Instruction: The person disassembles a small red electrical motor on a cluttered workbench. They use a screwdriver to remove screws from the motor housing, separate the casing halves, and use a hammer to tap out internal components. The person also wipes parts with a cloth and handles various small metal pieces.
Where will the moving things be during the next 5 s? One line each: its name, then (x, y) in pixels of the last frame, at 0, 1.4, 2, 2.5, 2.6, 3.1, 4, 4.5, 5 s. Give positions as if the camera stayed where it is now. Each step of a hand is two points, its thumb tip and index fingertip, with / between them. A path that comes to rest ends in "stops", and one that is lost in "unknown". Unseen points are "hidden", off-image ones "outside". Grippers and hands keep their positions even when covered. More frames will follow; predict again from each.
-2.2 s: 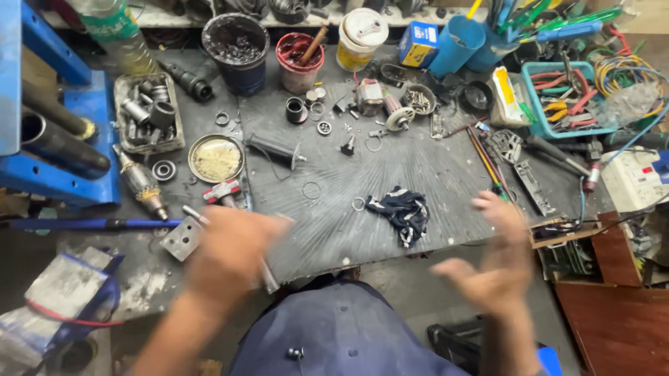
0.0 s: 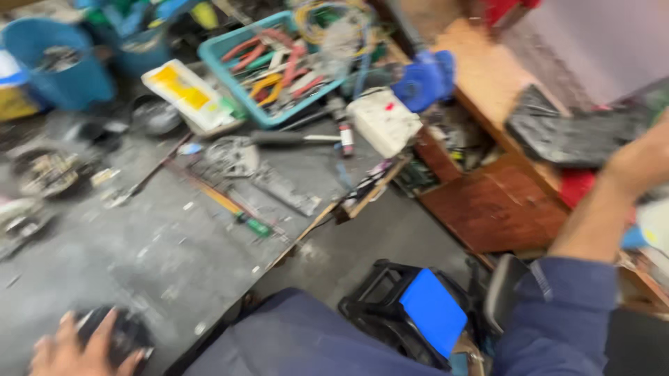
dark blue cloth with white stripes: (110, 336) outside outside outside outside outside outside outside outside
left hand: (138, 343)/(109, 309) outside outside outside outside outside outside outside outside
right hand: (591, 116)/(629, 107) outside outside outside outside outside outside outside outside

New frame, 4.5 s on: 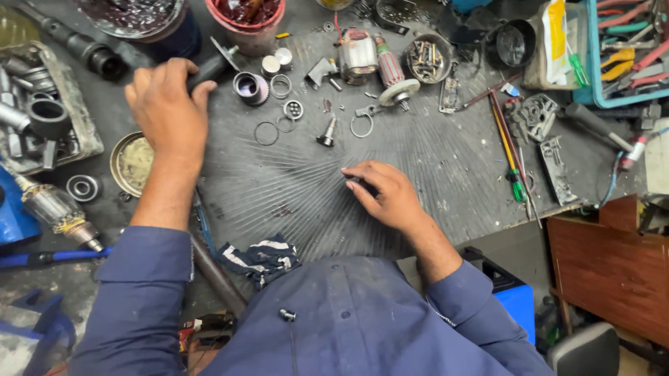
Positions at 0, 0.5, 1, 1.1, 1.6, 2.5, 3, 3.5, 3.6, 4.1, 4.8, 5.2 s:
dark blue cloth with white stripes: (259, 259) (275, 265) (265, 257) (263, 254) (273, 184) (327, 105) (339, 125) (347, 110) (347, 121) (347, 119) (316, 203) (272, 227)
small gear on a steel spindle: (327, 133) (327, 133) (327, 133) (327, 133) (335, 135) (400, 208) (407, 206) (400, 196) (394, 194) (379, 210) (357, 138) (331, 100)
left hand: (212, 84)/(193, 71) (302, 262)/(295, 239) (320, 321)/(316, 285) (316, 317)/(320, 287) (336, 256)/(339, 228) (431, 146)/(434, 130) (423, 177)/(426, 166) (460, 187)/(462, 176) (440, 201)/(440, 187) (448, 186)/(450, 171) (387, 274)/(386, 258) (294, 304)/(285, 283)
right hand: (350, 186)/(347, 171) (420, 169)/(425, 170) (394, 186)/(396, 172) (377, 200)/(385, 174) (374, 188)/(375, 172) (484, 252)/(483, 238) (513, 275)/(512, 263) (519, 271)/(518, 259) (511, 269)/(509, 257) (488, 287)/(485, 277) (441, 226)/(442, 214) (350, 195)/(360, 182)

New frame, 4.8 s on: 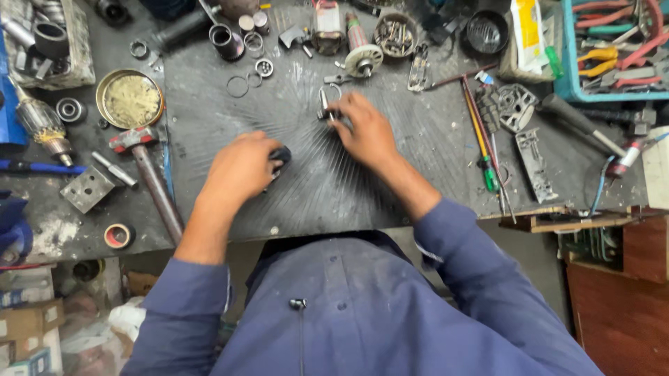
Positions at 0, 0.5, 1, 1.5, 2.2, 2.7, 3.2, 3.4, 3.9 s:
dark blue cloth with white stripes: (276, 162) (206, 169) (237, 50) (300, 57) (422, 155) (449, 150) (444, 176) (427, 123) (426, 156)
small gear on a steel spindle: (325, 109) (307, 64) stops
left hand: (274, 165)/(275, 150) (171, 163)/(167, 143) (170, 49)/(163, 15) outside (413, 226)/(426, 183) (479, 215)/(484, 188) (511, 168)/(491, 172) (512, 136)/(480, 130) (466, 142)/(475, 142)
right hand: (330, 125)/(328, 110) (248, 85)/(254, 69) (214, 73)/(228, 68) (290, 78)/(302, 68) (455, 141)/(431, 130) (478, 162)/(467, 155) (578, 234)/(478, 208) (587, 226)/(508, 205) (557, 269)/(544, 228)

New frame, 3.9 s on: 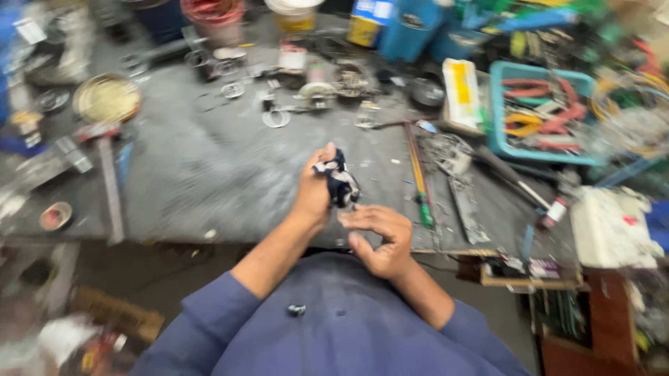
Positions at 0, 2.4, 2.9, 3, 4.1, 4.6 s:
dark blue cloth with white stripes: (337, 180) (335, 146) (335, 146) (335, 146) hidden hidden
left hand: (326, 150)/(341, 155) (236, 192)/(285, 176) (139, 210)/(141, 194) (112, 223)/(90, 191) outside outside
right hand: (353, 249)/(350, 215) (389, 219)/(431, 149) (175, 200)/(166, 164) (119, 231)/(100, 200) outside outside

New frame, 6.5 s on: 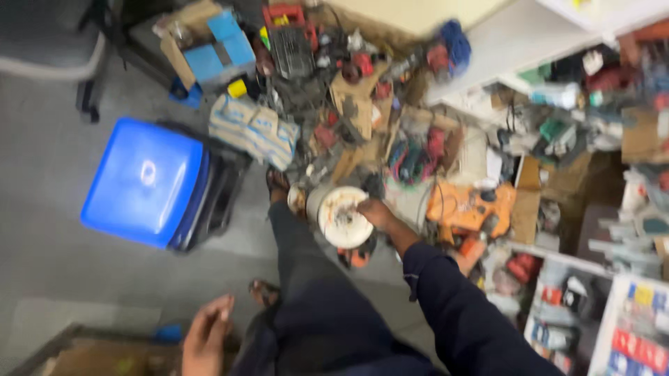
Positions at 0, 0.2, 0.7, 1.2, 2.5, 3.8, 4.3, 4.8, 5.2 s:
red power tool with metal gear head: (359, 67) (359, 67) (361, 51) (373, 62) outside outside outside outside outside
left hand: (227, 301)/(227, 289) (237, 232)/(235, 227) (282, 155)/(279, 155) (291, 153)/(286, 151) outside outside outside outside outside
right hand: (340, 199)/(343, 200) (341, 119)/(349, 110) (304, 32)/(300, 26) (336, 64)/(324, 52) outside outside outside outside outside

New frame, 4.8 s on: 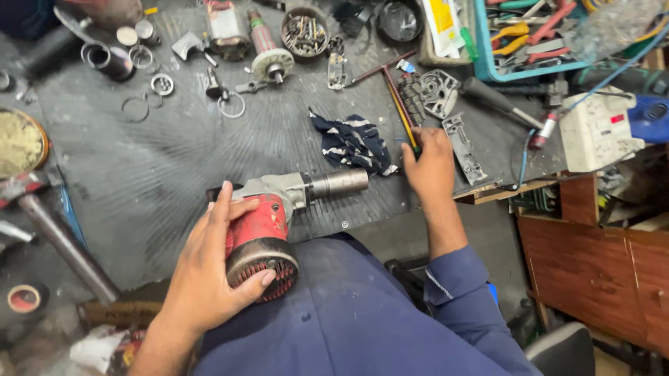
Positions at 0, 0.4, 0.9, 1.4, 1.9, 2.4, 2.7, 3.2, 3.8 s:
red power tool with metal gear head: (263, 225) (279, 234) (286, 234) (282, 218) (279, 210) (282, 207) (284, 208) (286, 203) (282, 209)
reddish T-handle wrench: (400, 104) (400, 104) (400, 104) (400, 104) (400, 104) (400, 104) (400, 104) (403, 108) (486, 83)
left hand: (271, 273)/(220, 181) (290, 289)/(214, 205) (291, 281)/(263, 210) (274, 244)/(263, 188) (274, 231)/(263, 180) (271, 227)/(262, 180) (257, 223)/(262, 188) (268, 216)/(263, 190) (316, 190)/(320, 146)
right hand: (402, 146)/(413, 130) (412, 138)/(420, 130) (413, 141)/(425, 139) (416, 134)/(429, 138) (410, 135)/(422, 138) (412, 132)/(426, 136) (411, 134)/(421, 133) (411, 128)/(419, 126) (626, 79)/(561, 22)

